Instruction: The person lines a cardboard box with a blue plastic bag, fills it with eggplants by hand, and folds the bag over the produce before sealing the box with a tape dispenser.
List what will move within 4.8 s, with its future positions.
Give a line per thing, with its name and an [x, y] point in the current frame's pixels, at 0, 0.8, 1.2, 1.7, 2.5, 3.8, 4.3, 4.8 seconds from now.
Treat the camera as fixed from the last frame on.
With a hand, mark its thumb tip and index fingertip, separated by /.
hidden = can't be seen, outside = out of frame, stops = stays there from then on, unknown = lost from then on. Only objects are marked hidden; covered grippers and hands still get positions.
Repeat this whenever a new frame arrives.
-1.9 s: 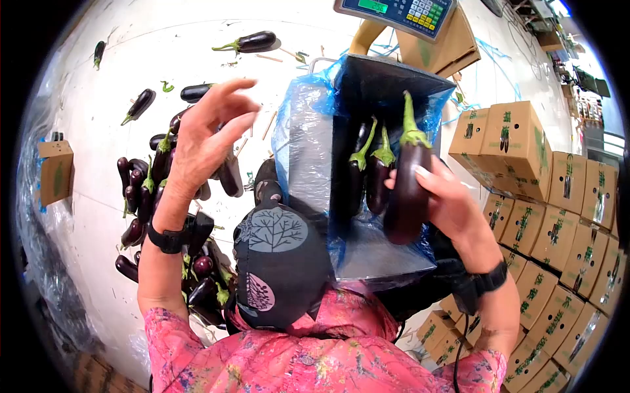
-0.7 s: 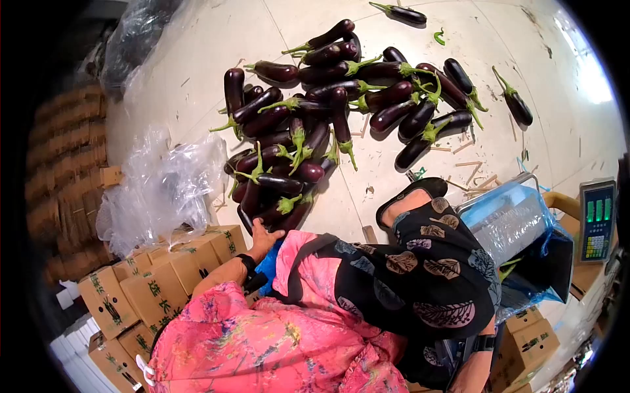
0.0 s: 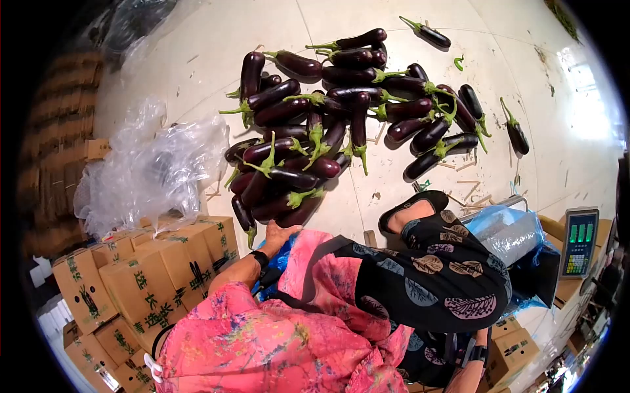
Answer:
large purple eggplant: hidden hidden hidden [271, 178] [271, 178] [565, 304] [492, 272] [506, 264]
large purple eggplant: hidden [376, 156] [376, 156] [376, 156] [376, 156] [376, 156] [376, 156] [390, 169]
large purple eggplant: hidden [323, 185] [449, 242] stops
small dark eggplant: [242, 213] [242, 213] [242, 213] [242, 213] [268, 205] [151, 93] stops
left hand: [298, 228]/[277, 221] [340, 196]/[333, 182] [280, 198]/[258, 192] [340, 178]/[337, 180] [276, 202]/[274, 205] [580, 284]/[570, 271] [367, 181]/[372, 168] [385, 166]/[405, 169]
right hand: [472, 308]/[480, 297] [469, 304]/[475, 295] [472, 304]/[479, 293] [482, 304]/[484, 294] [478, 305]/[482, 296] [558, 321]/[561, 295] [494, 258]/[502, 255] [525, 286]/[520, 282]

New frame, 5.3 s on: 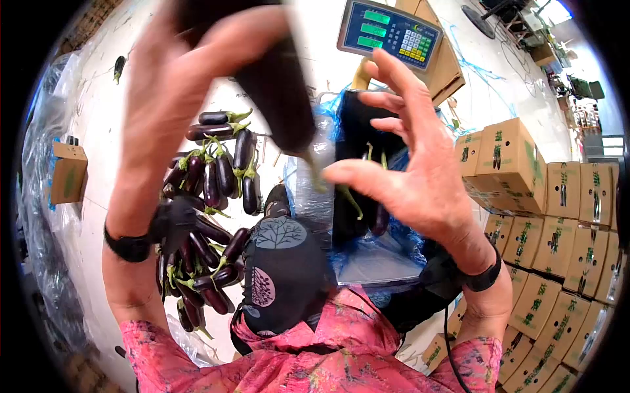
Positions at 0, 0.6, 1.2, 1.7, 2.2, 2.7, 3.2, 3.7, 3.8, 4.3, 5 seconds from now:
open-top cardboard box: [364, 201] [364, 201] [364, 201] [364, 201] [364, 201] [364, 201] [364, 201] [364, 201] [364, 201] [364, 201] [377, 181]
large purple eggplant: [266, 74] [368, 172] [369, 174] [377, 173] [365, 173] [374, 168] [376, 165] [390, 170] [391, 167] [387, 169] [389, 177]
large purple eggplant: [224, 276] [224, 276] [224, 276] [224, 276] [224, 276] [213, 279] [217, 180] [408, 205] [401, 209] [374, 207] [371, 195]
dark purple eggplant: [236, 245] [236, 245] [237, 228] [230, 142] [221, 191] [219, 218] stops
left hand: [238, 27]/[236, 7] [245, 181]/[243, 176] [243, 233]/[232, 220] [243, 111]/[248, 100] [211, 217]/[200, 200] [245, 263]/[248, 252] [213, 204]/[206, 160] [395, 228]/[421, 221] [394, 230]/[413, 225] [373, 220]/[389, 221] [372, 237]/[388, 228]
right hand: [332, 169]/[382, 56] [360, 173]/[369, 163] [363, 173]/[380, 163] [380, 192]/[386, 180] [375, 203]/[375, 190] [404, 171]/[403, 163] [375, 190]/[368, 170] [406, 188]/[399, 170] [406, 187]/[401, 168] [403, 189]/[399, 172] [444, 163]/[452, 140]

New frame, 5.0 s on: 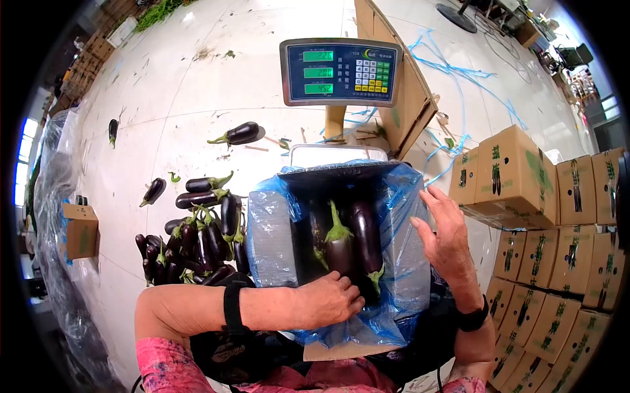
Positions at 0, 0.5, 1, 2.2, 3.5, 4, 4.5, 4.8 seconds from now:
dark purple eggplant: hidden hidden hidden [194, 246] [318, 289] stops
dark purple eggplant: [229, 214] [229, 214] [229, 214] [229, 214] [231, 215] [218, 216] [338, 287] [370, 284]
left hand: [342, 310]/[360, 298] [340, 300]/[356, 288] [167, 234]/[166, 221] [179, 240]/[169, 214] [235, 232]/[221, 227] [219, 238]/[224, 231] [292, 260]/[330, 248] [360, 270]/[383, 260]
right hand: [417, 222]/[424, 192] [414, 224]/[419, 197] [398, 225]/[397, 202] [373, 230]/[373, 216] [362, 240]/[363, 223] [392, 231]/[389, 211] [403, 228]/[403, 213] [400, 235]/[399, 218]

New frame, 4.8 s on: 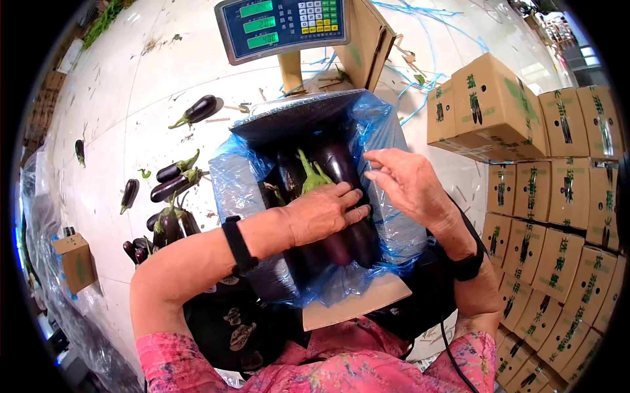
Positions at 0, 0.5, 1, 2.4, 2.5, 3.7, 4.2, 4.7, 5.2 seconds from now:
blue plastic bag: [320, 206] [320, 206] [318, 205] [316, 195] [314, 195] [334, 239] [362, 233] [354, 207] [335, 217]
left hand: [341, 221]/[364, 206] [296, 223]/[307, 205] [238, 164]/[231, 137] [223, 189]/[217, 148] [216, 173]/[196, 132] [256, 305]/[272, 278] [321, 243]/[320, 214] [348, 257]/[349, 227] [307, 235]/[310, 228]
right hand: [375, 173]/[371, 155] [397, 152]/[397, 127] [378, 119]/[382, 91] [408, 151]/[413, 140] [399, 174]/[404, 162] [413, 286]/[407, 266] [396, 263]/[389, 222] [355, 275]/[352, 264] [367, 251]/[366, 248]

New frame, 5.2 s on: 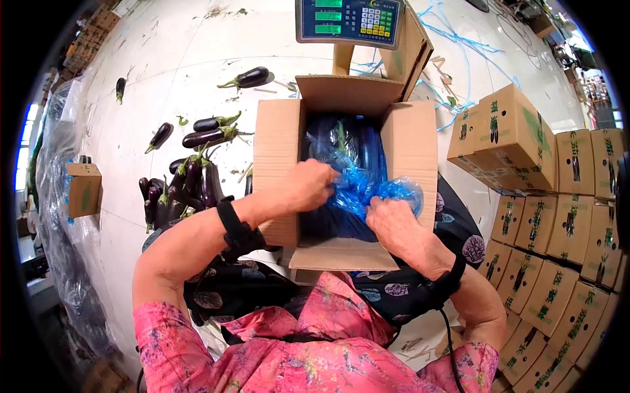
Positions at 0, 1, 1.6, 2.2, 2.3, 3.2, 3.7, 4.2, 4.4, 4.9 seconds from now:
open-top cardboard box: [345, 175] [336, 168] [345, 180] [344, 179] [345, 180] [346, 175] [332, 177] [340, 156] stops
blue plastic bag: [354, 187] [348, 186] [345, 197] [347, 193] [347, 193] [347, 193] [347, 193] [347, 193] hidden hidden
left hand: [328, 191]/[331, 187] [329, 117]/[342, 104] [320, 153]/[338, 138] [328, 156]/[341, 131] [324, 165]/[347, 137] [344, 181]/[355, 152] [274, 133]/[257, 108] [337, 130]/[320, 91] [352, 144]/[346, 107] [358, 126]/[355, 94]
right hand: [376, 221]/[376, 220] [347, 156]/[353, 138] [349, 188]/[350, 166] [367, 257]/[351, 215] [367, 250]/[353, 194] [409, 195]/[430, 166] [341, 251]/[352, 191] [333, 229]/[349, 176] [332, 228]/[352, 177] [427, 229]/[438, 189]

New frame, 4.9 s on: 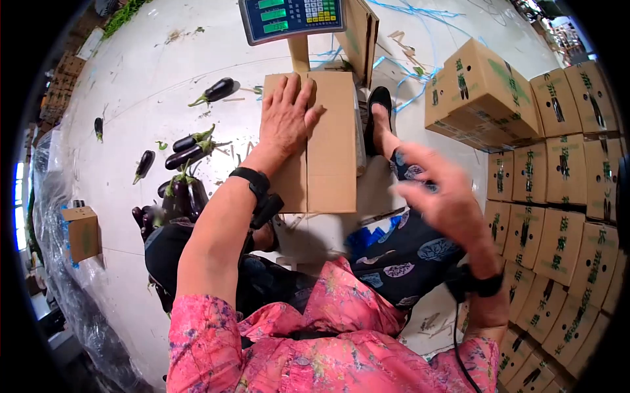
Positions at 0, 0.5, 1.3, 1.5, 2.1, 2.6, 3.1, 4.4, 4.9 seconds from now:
open-top cardboard box: [309, 143] [307, 142] [303, 144] [306, 143] [314, 142] [314, 142] [314, 142] [302, 141] [291, 128]
yellow tape dispenser: hidden [414, 175] [413, 151] [436, 113] [385, 84] [333, 94] [293, 122] [286, 126] [288, 126]
left hand: [319, 109]/[309, 80] [310, 105]/[314, 84] [317, 102]/[317, 81] [317, 102]/[316, 82] [319, 67]/[321, 53] [279, 80]/[286, 94] [205, 129]/[207, 134] [265, 123]/[262, 116] [283, 77]/[279, 56]
right hand: [400, 189]/[404, 148] [430, 187]/[435, 178] [409, 161]/[418, 149] [432, 126]/[430, 104] [359, 133]/[379, 85] [328, 128]/[340, 76] [312, 145]/[308, 102] [311, 136]/[301, 106] [310, 135]/[302, 108]

